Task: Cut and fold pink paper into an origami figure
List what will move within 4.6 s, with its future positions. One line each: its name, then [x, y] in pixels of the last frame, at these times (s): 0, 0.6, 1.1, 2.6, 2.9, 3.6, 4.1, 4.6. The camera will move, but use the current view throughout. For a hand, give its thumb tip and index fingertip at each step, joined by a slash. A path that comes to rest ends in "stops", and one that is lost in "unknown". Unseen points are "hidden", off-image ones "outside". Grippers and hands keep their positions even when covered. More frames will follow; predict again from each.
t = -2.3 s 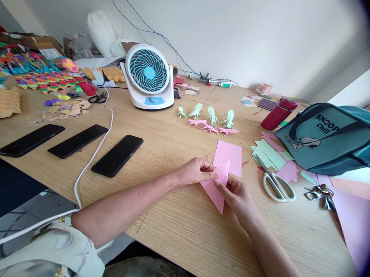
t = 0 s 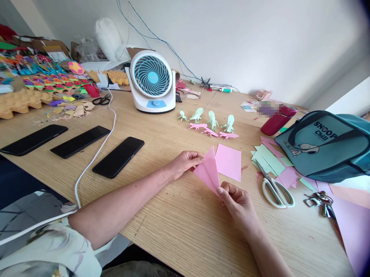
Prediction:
folded pink paper: [209, 171] [216, 191] [215, 197] [222, 183] [221, 181] [223, 186] stops
left hand: [208, 159]/[203, 165] [216, 176]/[213, 179] [216, 183]/[213, 184] [216, 172]/[222, 173] [220, 180]/[215, 177] [215, 184]/[213, 185] stops
right hand: [218, 187]/[227, 204] [223, 184]/[215, 180] [218, 186]/[215, 173] [226, 182]/[229, 172] [225, 182]/[231, 170] [222, 185]/[222, 182] stops

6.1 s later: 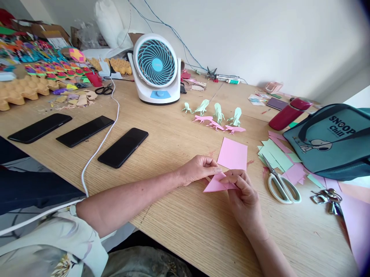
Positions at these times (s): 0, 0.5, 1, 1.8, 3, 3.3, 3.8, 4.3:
right hand: [229, 184]/[220, 184] [226, 185]/[216, 183] [225, 178]/[223, 178] [228, 177]/[225, 177] [226, 179]/[226, 178] stops

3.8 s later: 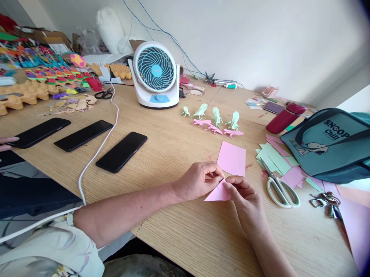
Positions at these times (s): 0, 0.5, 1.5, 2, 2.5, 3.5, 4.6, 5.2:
folded pink paper: [219, 193] [219, 190] [219, 190] [219, 187] [223, 180] [229, 176] [227, 170] [226, 168]
left hand: [223, 178]/[224, 182] [224, 181]/[224, 184] [222, 180]/[221, 184] [220, 173]/[217, 178] [220, 167]/[215, 173] [227, 183]/[219, 187] [226, 179]/[218, 180] [229, 177]/[218, 182]
right hand: [226, 183]/[226, 183] [225, 184]/[227, 184] [224, 183]/[224, 184] [228, 182]/[228, 176] [222, 183]/[218, 186] [232, 178]/[230, 189] [220, 185]/[218, 192] [221, 186]/[219, 190]

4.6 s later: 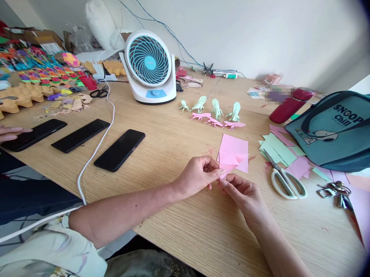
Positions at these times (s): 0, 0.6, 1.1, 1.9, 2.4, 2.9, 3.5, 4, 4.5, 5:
folded pink paper: [228, 164] [226, 161] [228, 163] [229, 166] [229, 164] [230, 168] [232, 171] [234, 176] stops
right hand: [221, 179]/[219, 187] [222, 180]/[220, 184] [220, 181]/[219, 181] [221, 180]/[222, 187] [221, 180]/[224, 188] [219, 181]/[221, 186] [220, 182]/[219, 185] [226, 179]/[222, 178] [227, 179]/[223, 179] [228, 180]/[225, 180]

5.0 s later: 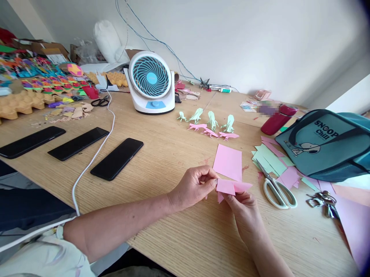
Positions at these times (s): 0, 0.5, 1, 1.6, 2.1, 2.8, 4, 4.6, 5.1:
folded pink paper: [230, 188] [230, 189] [227, 189] [231, 184] [229, 185] [222, 177] [226, 182] [221, 184] [221, 184]
right hand: [223, 189]/[220, 189] [221, 190]/[218, 189] [218, 190]/[217, 195] [220, 189]/[220, 190] [217, 194]/[219, 192] [222, 187]/[222, 193] [226, 187]/[224, 195] [223, 187]/[221, 193] [227, 184]/[219, 190]

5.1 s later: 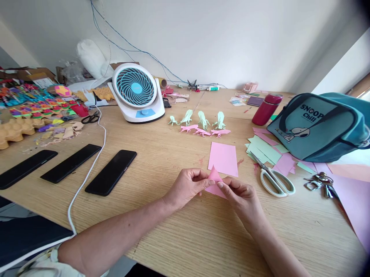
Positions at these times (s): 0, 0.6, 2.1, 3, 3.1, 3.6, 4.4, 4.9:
folded pink paper: [215, 182] [213, 174] [213, 173] [216, 172] [216, 172] [216, 174] [219, 177] [219, 177]
left hand: [217, 181]/[208, 185] [210, 171]/[204, 177] [217, 180]/[207, 184] [219, 181]/[205, 187] [219, 181]/[204, 186] [215, 179]/[202, 184] [216, 182]/[204, 186] [216, 180]/[207, 185]
right hand: [220, 182]/[215, 188] [217, 183]/[216, 190] [218, 182]/[217, 191] [219, 181]/[219, 191] [220, 181]/[219, 191] [226, 182]/[218, 188] [213, 186]/[217, 190] [212, 188]/[216, 195]

